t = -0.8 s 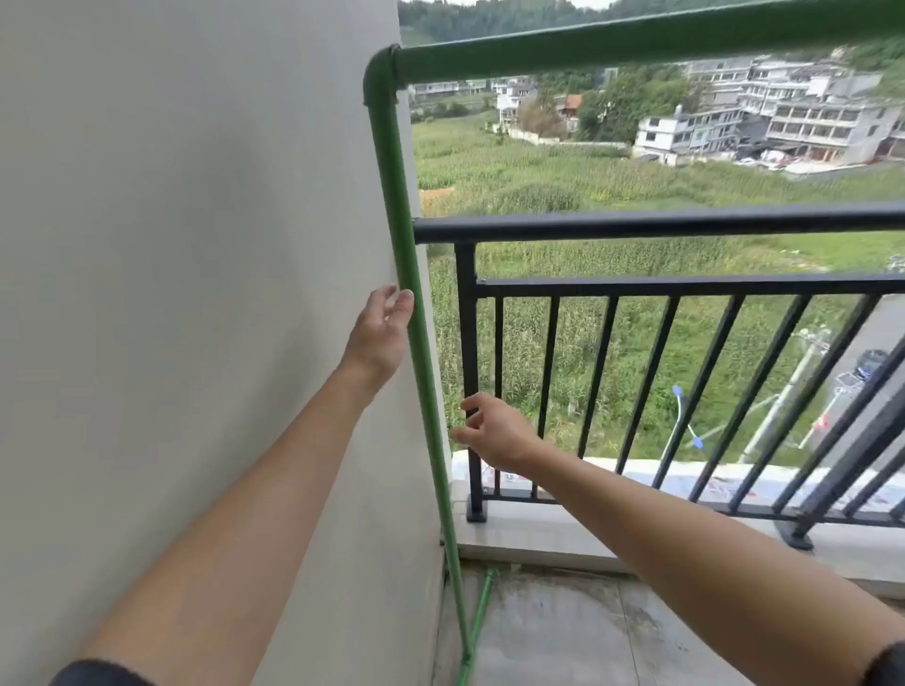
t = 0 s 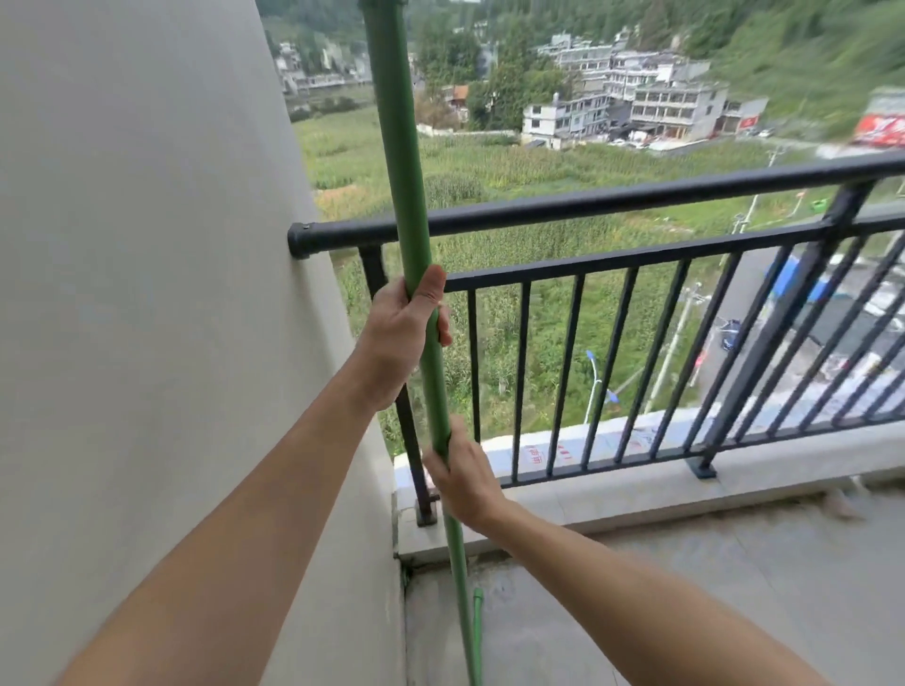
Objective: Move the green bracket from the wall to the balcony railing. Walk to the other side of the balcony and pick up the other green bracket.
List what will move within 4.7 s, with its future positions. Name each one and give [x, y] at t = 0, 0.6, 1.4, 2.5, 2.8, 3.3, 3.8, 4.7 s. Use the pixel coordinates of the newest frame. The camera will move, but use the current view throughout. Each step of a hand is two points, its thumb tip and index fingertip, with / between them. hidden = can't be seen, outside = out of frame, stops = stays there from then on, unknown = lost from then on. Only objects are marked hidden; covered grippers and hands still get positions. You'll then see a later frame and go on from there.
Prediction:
green pipe rack (two uprights joined by a top bar): [431, 368] [780, 402] outside outside outside outside outside outside
left hand: [444, 266]/[446, 295] [889, 320]/[856, 346] outside outside outside outside outside outside
right hand: [426, 444]/[436, 443] [695, 478]/[706, 472] outside outside outside outside outside outside

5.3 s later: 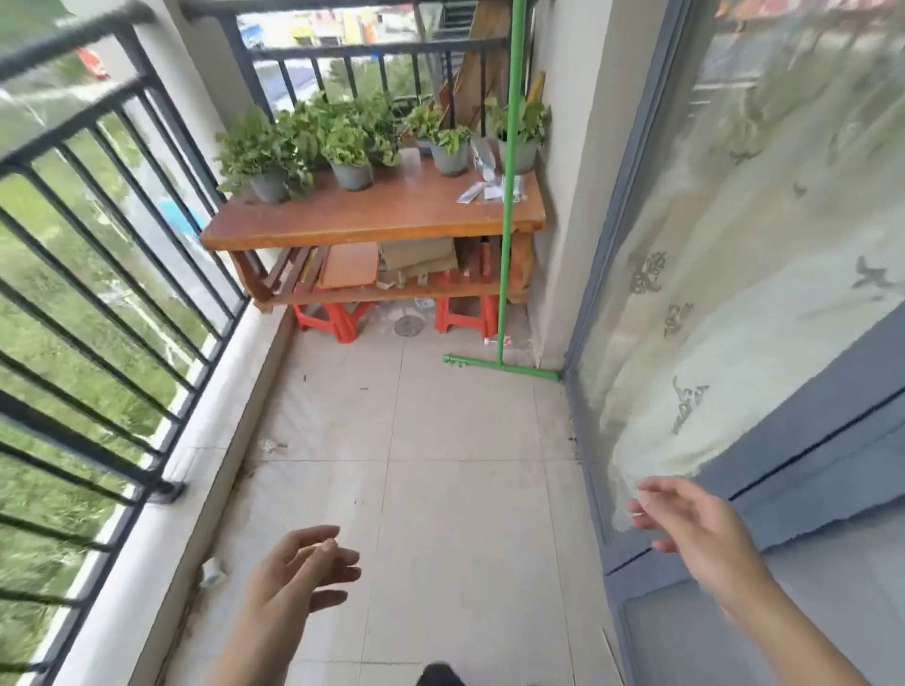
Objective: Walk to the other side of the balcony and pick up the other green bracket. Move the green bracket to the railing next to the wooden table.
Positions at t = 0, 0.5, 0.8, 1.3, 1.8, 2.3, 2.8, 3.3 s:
green pipe rack (two uprights joined by a top bar): [509, 177] [509, 177] [509, 177] [509, 177] [471, 67] [368, 56] [270, 67] [201, 79]
left hand: [331, 546]/[344, 536] [370, 307]/[376, 308] [416, 175]/[422, 176] [517, 19]/[511, 23] [475, 2]/[473, 20] outside outside [174, 8]/[177, 14]
right hand: [644, 499]/[633, 494] [581, 302]/[576, 300] [559, 231]/[554, 230] [518, 145]/[522, 138] [469, 139]/[473, 144] [374, 121]/[377, 126] [284, 126]/[290, 129] [220, 134]/[222, 135]

